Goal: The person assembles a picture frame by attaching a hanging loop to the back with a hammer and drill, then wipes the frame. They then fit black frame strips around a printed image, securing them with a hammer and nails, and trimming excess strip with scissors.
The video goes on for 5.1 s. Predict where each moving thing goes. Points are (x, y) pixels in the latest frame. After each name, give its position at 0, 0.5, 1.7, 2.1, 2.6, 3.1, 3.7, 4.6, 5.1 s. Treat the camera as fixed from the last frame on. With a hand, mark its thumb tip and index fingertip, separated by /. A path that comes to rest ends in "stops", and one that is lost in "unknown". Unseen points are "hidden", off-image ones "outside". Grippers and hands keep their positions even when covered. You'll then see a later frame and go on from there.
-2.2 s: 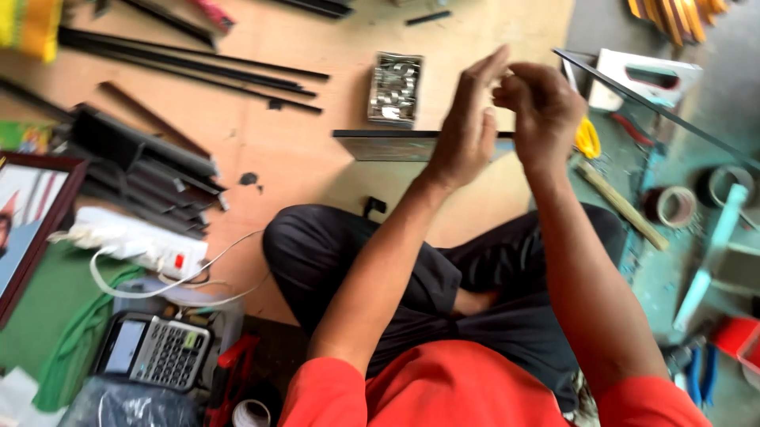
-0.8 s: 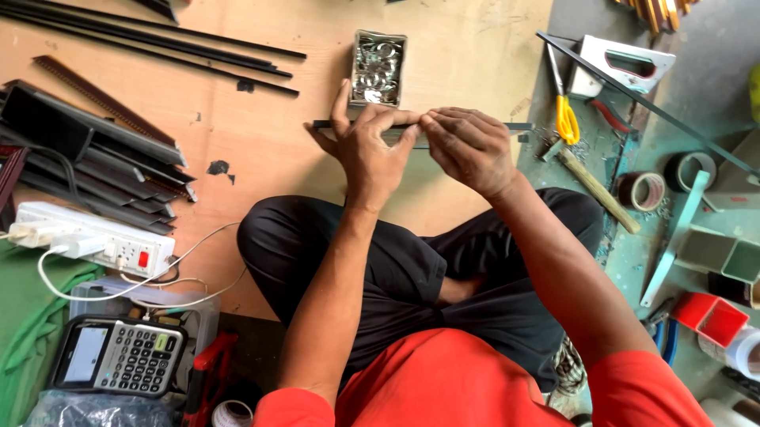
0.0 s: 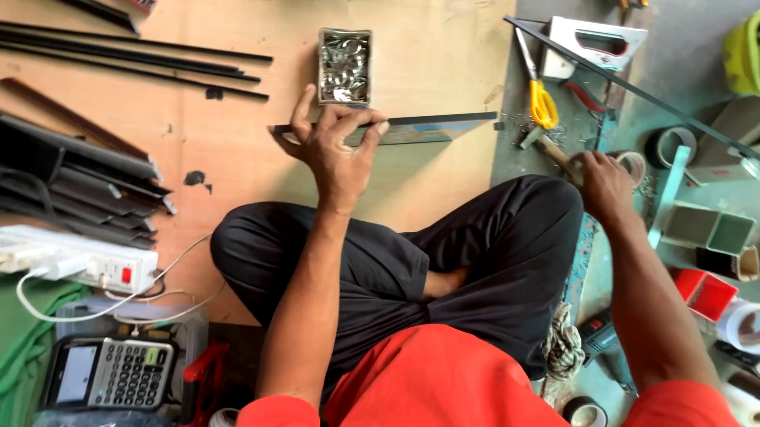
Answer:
framed deity picture: (389, 130) (390, 133) (390, 137) (404, 125) (413, 115) (407, 119) (404, 124) (405, 126) (388, 124)
wooden-handled hammer: (563, 159) (513, 136) (456, 137) (483, 183) (443, 169) stops
long black frame strip: (635, 89) (635, 89) (635, 89) (635, 89) (677, 98) (748, 84) (682, 78) (607, 90) (660, 98)
left hand: (386, 125)/(381, 119) (391, 127)/(385, 126) (374, 128)/(382, 121) (390, 120)/(385, 111) (380, 102)/(369, 98) (312, 92)/(328, 102) (319, 92)/(335, 100) (336, 95)/(329, 71) (480, 72)/(514, 34)
right hand: (564, 178)/(573, 160) (525, 169)/(529, 140) (489, 161)/(477, 132) (503, 191)/(493, 168) (525, 59)/(536, 18) (551, 96)/(548, 65) (513, 103)/(508, 77) (476, 99)/(468, 92) (485, 99)/(478, 97)

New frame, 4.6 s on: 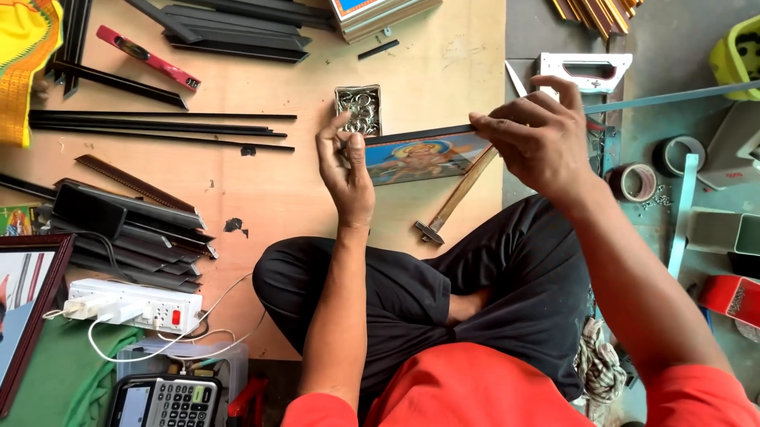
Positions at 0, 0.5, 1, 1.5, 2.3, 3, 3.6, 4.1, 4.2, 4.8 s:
framed deity picture: (416, 157) (397, 156) (417, 150) (401, 147) (407, 146) (415, 155) (435, 150) (424, 149) (414, 150) (411, 150)
long black frame strip: (582, 110) (622, 112) (629, 106) (598, 102) (645, 88) stops
yellow-handled scissors: (518, 85) (518, 85) (535, 114) (586, 176) (559, 165) (639, 140) stops
left hand: (355, 136)/(348, 117) (473, 106)/(496, 75) (503, 127)/(508, 113) (502, 119)/(503, 110) (501, 117)/(506, 111) (487, 152)/(489, 91) (426, 149)/(413, 135) (420, 139)/(411, 132) (415, 140)/(408, 130) (427, 139)/(421, 134)
right hand: (476, 128)/(468, 123) (484, 128)/(478, 127) (551, 137)/(554, 124) (588, 188)/(582, 187) (560, 179)/(554, 165) (561, 150)/(560, 147) (588, 132)/(591, 129) (459, 128)/(457, 122) (433, 132)/(432, 124) (429, 143)/(421, 129)

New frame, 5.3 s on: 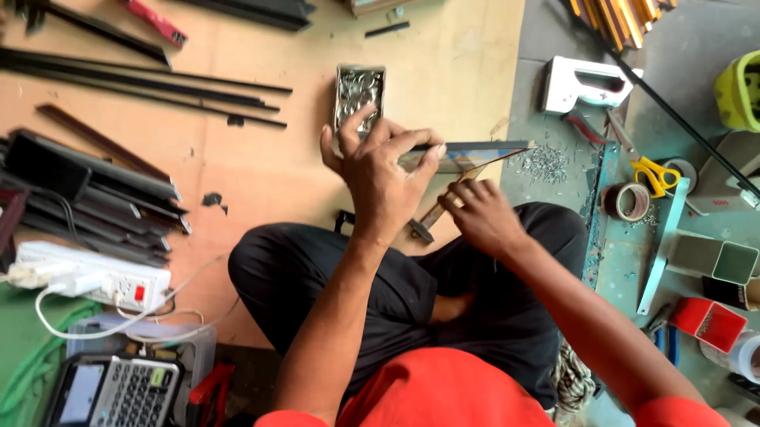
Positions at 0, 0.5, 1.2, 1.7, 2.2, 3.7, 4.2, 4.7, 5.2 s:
framed deity picture: (449, 155) (442, 154) (439, 154) (436, 154) (438, 148) (433, 161) (436, 162) (397, 79) (396, 95)
wooden-handled hammer: (449, 202) (501, 221) (551, 161) (542, 161) (579, 146) (616, 241) stops
small box of metal rings: (360, 97) (360, 97) (360, 97) (360, 97) (360, 97) (360, 97) (360, 97) (335, 38) (353, 54)
left hand: (445, 153)/(436, 145) (445, 152)/(437, 146) (443, 150)/(436, 146) (429, 146)/(437, 133) (427, 147)/(435, 137) (405, 151)/(411, 132) (373, 145)/(391, 127) (351, 71)/(361, 50) (351, 99)/(323, 74)
right hand: (457, 211)/(443, 196) (480, 229)/(474, 214) (557, 188)/(553, 158) (556, 190)/(545, 160) (570, 180)/(571, 153) unknown

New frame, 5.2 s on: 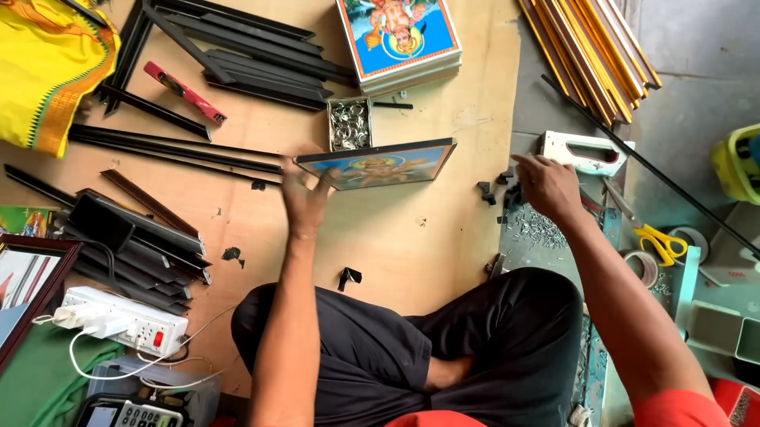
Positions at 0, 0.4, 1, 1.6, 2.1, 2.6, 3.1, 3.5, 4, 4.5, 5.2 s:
framed deity picture: (378, 165) (366, 189) (356, 197) (358, 199) (355, 200) (359, 205) (364, 209) (362, 205) (365, 207) (365, 218) (358, 207)
wooden-handled hammer: (495, 268) (495, 268) (495, 268) (495, 268) (495, 268) (495, 268) (495, 268) (495, 268) (495, 268) (495, 268) (563, 262)
black corner cap: hidden (513, 167) (444, 201) (440, 204) (440, 202) (449, 208) (458, 214) (452, 210) (455, 215) (457, 220) hidden
left hand: (340, 169)/(319, 150) (398, 178)/(388, 166) (443, 212)/(421, 196) (457, 221)/(435, 198) (445, 214)/(437, 202) (441, 212)/(439, 202) (463, 219)/(444, 211) (459, 218)/(446, 206) (454, 214)/(450, 206) (459, 222)/(453, 217) (452, 212)/(444, 207)
right hand: (518, 168)/(514, 156) (526, 166)/(510, 168) (452, 205)/(451, 190) (529, 208)/(532, 200) (558, 222)/(561, 222) (558, 215)/(568, 217) (461, 208)/(464, 206) (457, 205)/(461, 204) (455, 214)/(452, 206) (580, 274)/(572, 251) (606, 263)/(603, 249)

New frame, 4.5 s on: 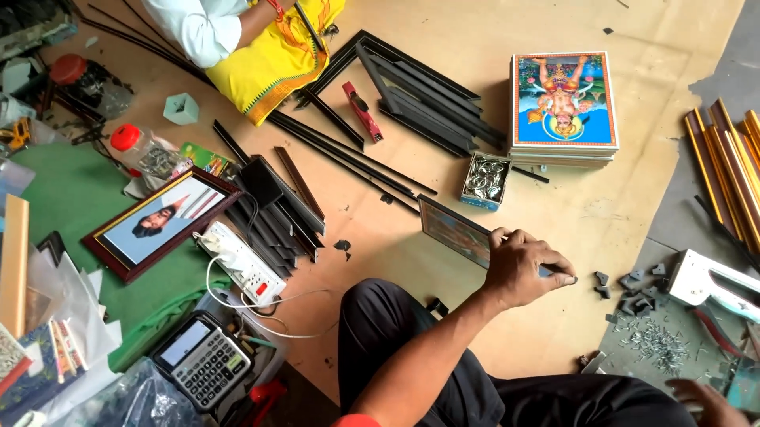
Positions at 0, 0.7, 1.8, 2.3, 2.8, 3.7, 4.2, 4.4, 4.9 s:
framed deity picture: (477, 243) (475, 231) (491, 233) (490, 238) (558, 253) (564, 270) (568, 273) (564, 269) (561, 268)
wooden-handled hammer: (590, 361) (695, 363) (638, 305) (609, 345) (552, 335) stops
left hand: (573, 282)/(568, 274) (567, 269)/(561, 262) (571, 273)/(572, 263) (563, 270)/(571, 262) (531, 228)/(530, 215) (517, 250)/(517, 240) (520, 248)/(525, 243) (517, 245)/(521, 237) (510, 243)/(511, 237)
right hand: (667, 402)/(664, 374) (714, 401)/(714, 384) (675, 336)/(673, 303) (633, 362)/(626, 329) (680, 361)/(703, 344) (678, 353)/(684, 354) (710, 332)/(713, 326) (599, 274)/(598, 270) (528, 242)/(529, 234)

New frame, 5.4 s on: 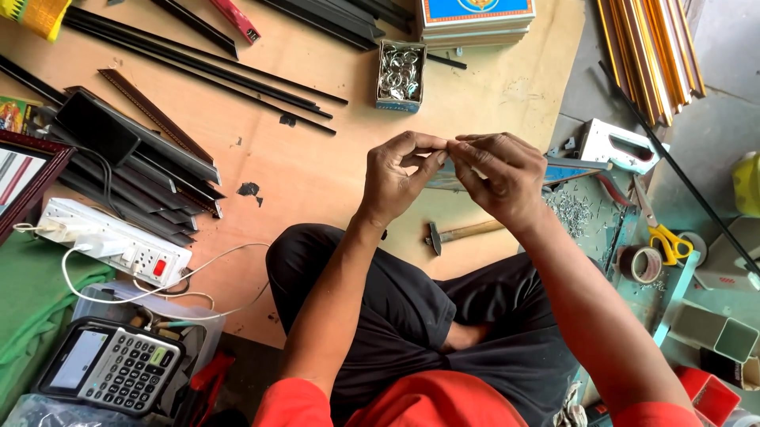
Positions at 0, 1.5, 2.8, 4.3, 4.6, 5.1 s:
framed deity picture: (511, 171) (511, 175) (497, 174) (414, 133) (415, 129) (422, 134)
wooden-handled hammer: (477, 229) (540, 177) (497, 192) (493, 231) stops
left hand: (443, 152)/(445, 144) (451, 153)/(448, 153) (422, 149)/(423, 138) (516, 161)/(486, 138) (517, 165)/(492, 136) (504, 158)/(513, 126)
right hand: (455, 155)/(450, 143) (560, 216)/(567, 171) (524, 221)/(517, 186) (515, 154)/(522, 135) (520, 156)/(516, 137) (570, 214)/(586, 211)

